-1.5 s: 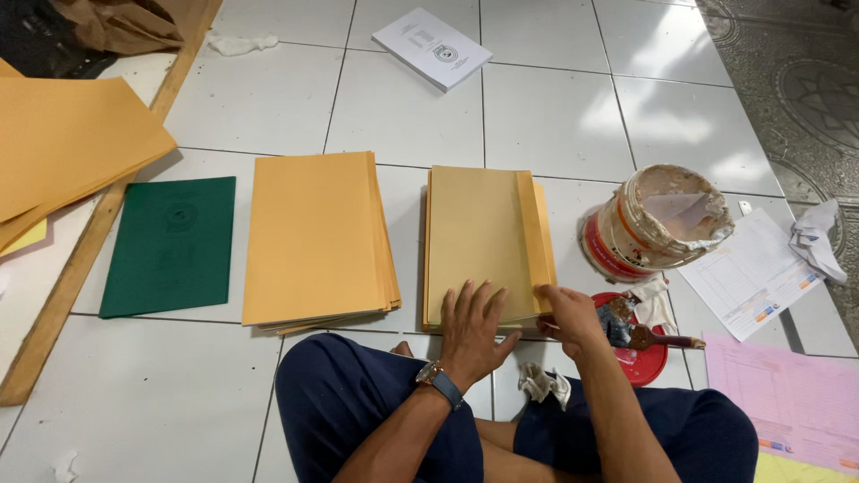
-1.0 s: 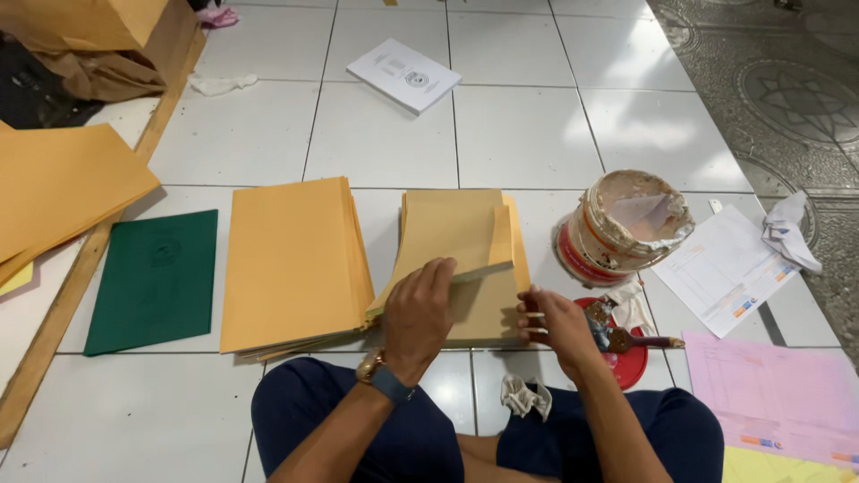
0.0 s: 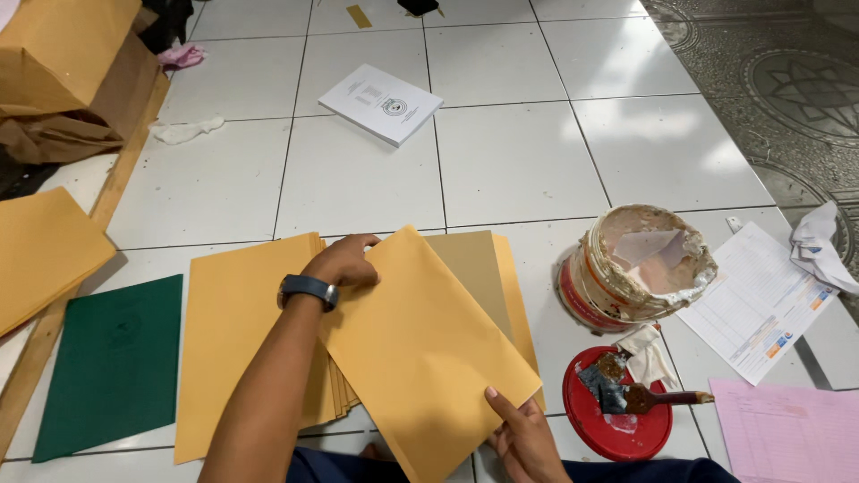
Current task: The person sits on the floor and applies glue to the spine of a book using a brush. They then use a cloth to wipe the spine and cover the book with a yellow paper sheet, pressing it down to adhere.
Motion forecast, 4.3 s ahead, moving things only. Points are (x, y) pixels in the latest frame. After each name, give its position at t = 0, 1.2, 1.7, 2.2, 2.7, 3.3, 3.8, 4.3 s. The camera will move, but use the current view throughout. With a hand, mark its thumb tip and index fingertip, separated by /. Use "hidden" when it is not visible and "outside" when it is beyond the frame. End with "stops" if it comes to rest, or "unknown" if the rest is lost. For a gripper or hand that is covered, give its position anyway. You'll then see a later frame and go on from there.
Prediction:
crumpled white cloth: hidden (532, 453) (488, 359) (479, 341) (438, 276) (448, 293) (410, 240) (487, 352)
left hand: (368, 277)/(386, 255) (478, 345)/(461, 307) (459, 343)/(453, 317) (459, 338)/(453, 313) (462, 344)/(435, 304) stops
right hand: (491, 393)/(495, 367) (539, 468)/(534, 445) (492, 375)/(491, 351) (484, 348)/(486, 337) (447, 279)/(448, 279) (461, 298)/(458, 300) (421, 243)/(420, 244) (499, 359)/(498, 354)

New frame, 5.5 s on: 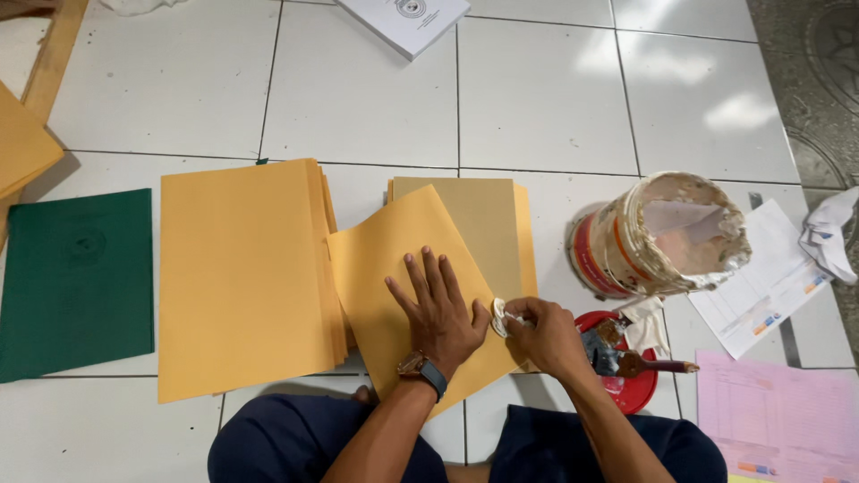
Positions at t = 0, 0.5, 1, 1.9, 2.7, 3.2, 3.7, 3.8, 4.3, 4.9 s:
book with yellow paper cover: (419, 295) (419, 295) (419, 295) (419, 295) (427, 307) (431, 310) (472, 344) (491, 353) (534, 471) (475, 449)
crumpled white cloth: (501, 317) (531, 333) (444, 213) (528, 371) (524, 414) (533, 415) stops
left hand: (475, 305)/(443, 259) (477, 305)/(445, 259) (480, 307)/(445, 257) (478, 307)/(444, 258) (394, 376)/(358, 356) (407, 378)/(370, 360) (480, 428)/(450, 394) (480, 426)/(459, 390) (564, 481)/(560, 404) outside/(449, 458)
right hand: (506, 324)/(508, 313) (540, 339)/(537, 333) (450, 211)/(447, 216) (538, 380)/(535, 378) (550, 407)/(544, 382) (502, 424)/(493, 417) (525, 428)/(524, 396) (547, 436)/(547, 397) outside/(615, 468) outside/(526, 459)

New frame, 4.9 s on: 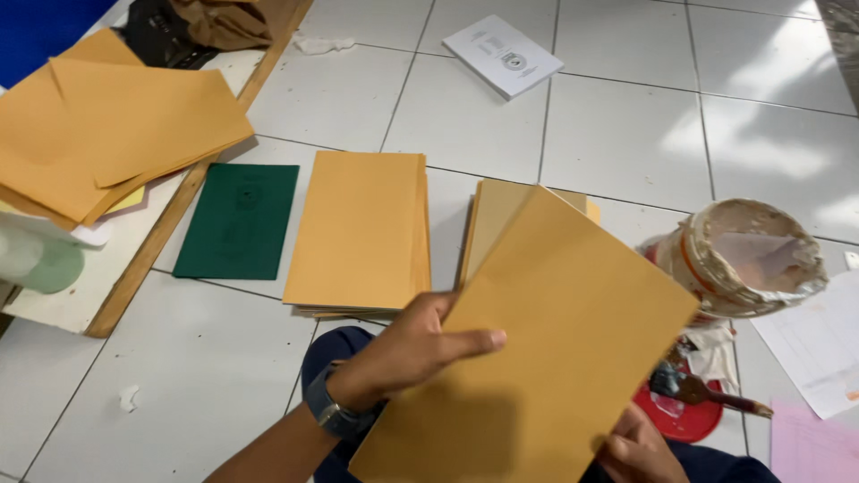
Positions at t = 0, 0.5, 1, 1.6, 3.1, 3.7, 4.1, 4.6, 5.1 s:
book with yellow paper cover: (530, 349) (367, 201) (367, 226) stops
left hand: (501, 335)/(515, 312) (309, 182)/(299, 181) (269, 320)/(275, 313) (304, 390)/(299, 376) (315, 334)/(298, 309) (308, 340)/(288, 309) (308, 345)/(299, 312) (401, 285)/(403, 266) (547, 296)/(563, 285)
right hand: (614, 438)/(572, 381) (400, 209)/(406, 196) (399, 238)/(414, 230) (503, 410)/(492, 412) (476, 395)/(469, 398) (478, 394)/(469, 396) (485, 395)/(478, 395) (537, 417)/(552, 399) (796, 412)/(791, 416)

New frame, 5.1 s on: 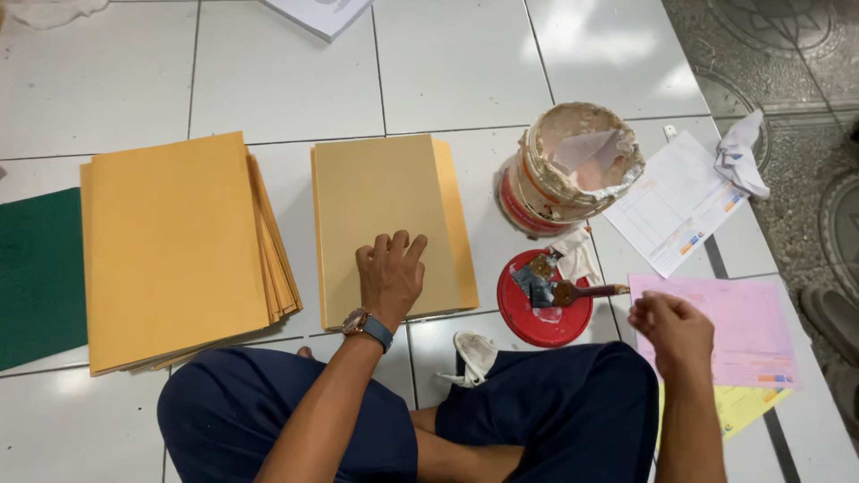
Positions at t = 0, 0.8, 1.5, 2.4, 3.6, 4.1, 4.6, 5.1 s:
glue brush with dark wooden handle: (570, 293) (588, 286) (589, 287) (512, 275) (473, 230) (477, 217) (499, 206) (476, 164)
left hand: (409, 262)/(419, 245) (411, 263)/(423, 247) (410, 264)/(421, 247) (408, 261)/(406, 221) stops
right hand: (639, 294)/(638, 298) (618, 267)/(603, 283) (602, 277)/(599, 283) (559, 258)/(540, 271) (513, 204)/(500, 233) (518, 193)/(503, 216) (524, 194)/(515, 215) (487, 158)/(486, 166)

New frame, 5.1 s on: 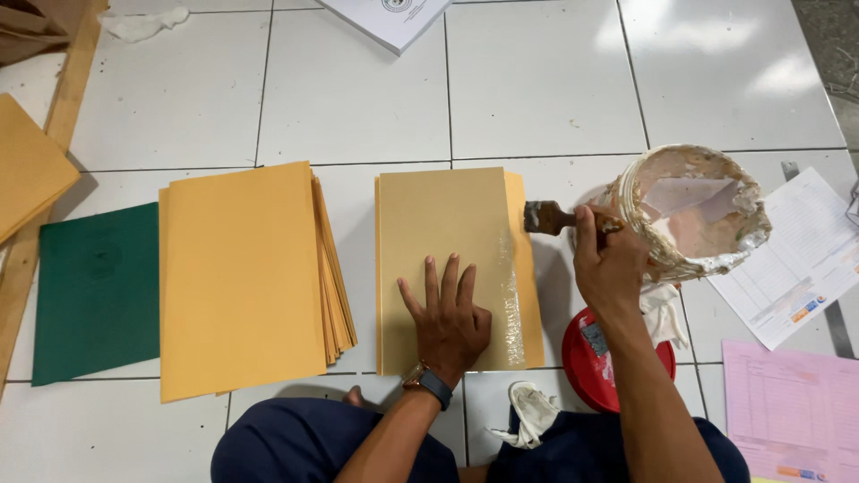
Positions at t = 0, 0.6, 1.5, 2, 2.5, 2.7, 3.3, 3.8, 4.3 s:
glue brush with dark wooden handle: (561, 219) (535, 186) (521, 143) (513, 164) (509, 154) (509, 226) (511, 174) (518, 273) (515, 190)
right hand: (575, 213)/(572, 219) (544, 165)/(545, 191) (534, 118)/(535, 149) (520, 131)/(528, 161) (510, 161)/(514, 163) (525, 239)/(522, 233) (510, 156)/(519, 164) (542, 297)/(535, 293) (516, 174)/(522, 186)

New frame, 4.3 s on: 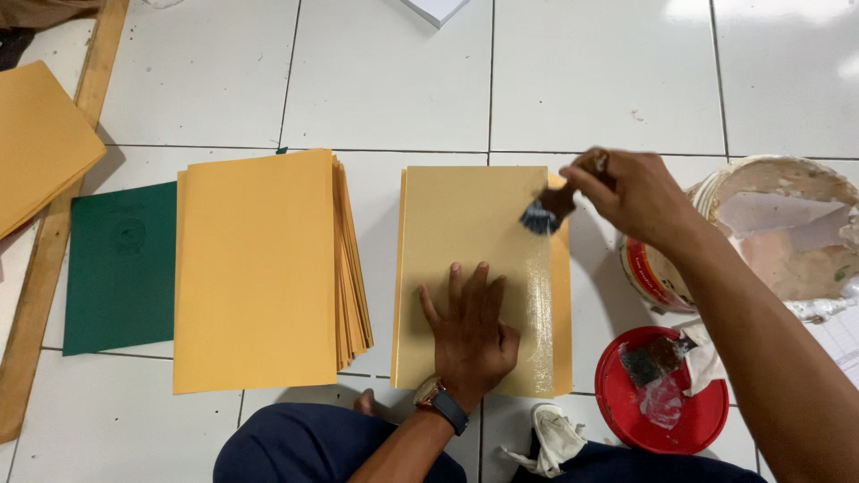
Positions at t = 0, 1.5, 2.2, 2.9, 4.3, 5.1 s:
glue brush with dark wooden handle: (562, 197) (562, 440) (577, 185) (556, 359) (739, 453) (739, 453)
left hand: (499, 326)/(503, 280) (494, 322)/(502, 281) (496, 323)/(502, 279) (496, 322)/(502, 281) (496, 323)/(510, 284) (500, 309)/(512, 275)
right hand: (565, 179)/(571, 191) (570, 464)/(559, 446) (576, 197)/(574, 186) (577, 351)/(570, 343) (629, 363)/(618, 351) (568, 313)/(559, 317)

